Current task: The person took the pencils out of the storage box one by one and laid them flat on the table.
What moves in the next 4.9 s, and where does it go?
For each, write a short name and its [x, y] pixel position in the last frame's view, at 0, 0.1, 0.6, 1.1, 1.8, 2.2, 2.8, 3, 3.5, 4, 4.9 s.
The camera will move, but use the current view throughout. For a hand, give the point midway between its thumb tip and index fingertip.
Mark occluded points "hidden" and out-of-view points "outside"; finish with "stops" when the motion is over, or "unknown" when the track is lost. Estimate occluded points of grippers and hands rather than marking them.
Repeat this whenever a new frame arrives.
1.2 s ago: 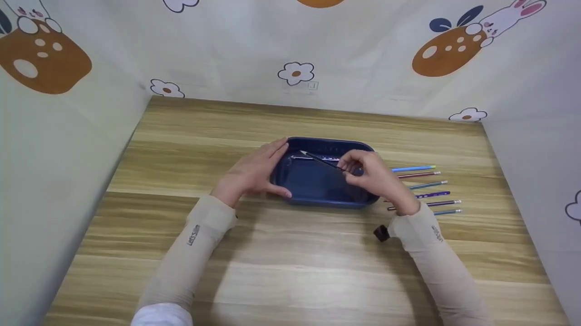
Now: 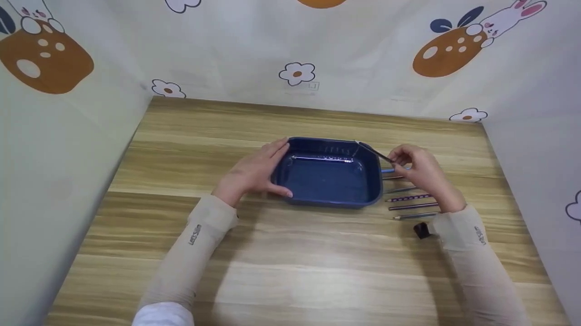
dark striped pencil with eraser: [382, 157] [386, 157] [399, 157] [406, 158] stops
right hand: [389, 165] [392, 164] [405, 162] [411, 161] unknown

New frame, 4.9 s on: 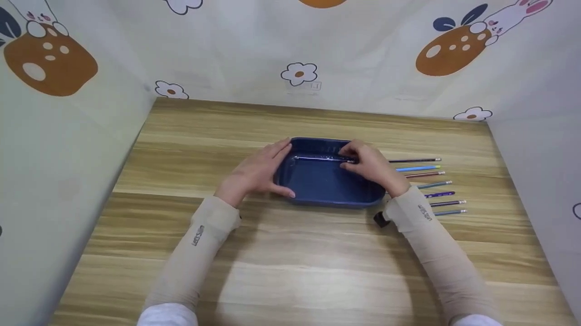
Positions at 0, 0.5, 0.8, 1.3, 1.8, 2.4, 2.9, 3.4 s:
shiny purple and white pencil: [325, 158] [325, 158] [324, 163] [324, 168] [329, 162] [353, 137] [407, 130] hidden
right hand: [338, 162] [333, 165] [335, 171] [338, 172] [344, 169] [370, 147] [426, 126] unknown

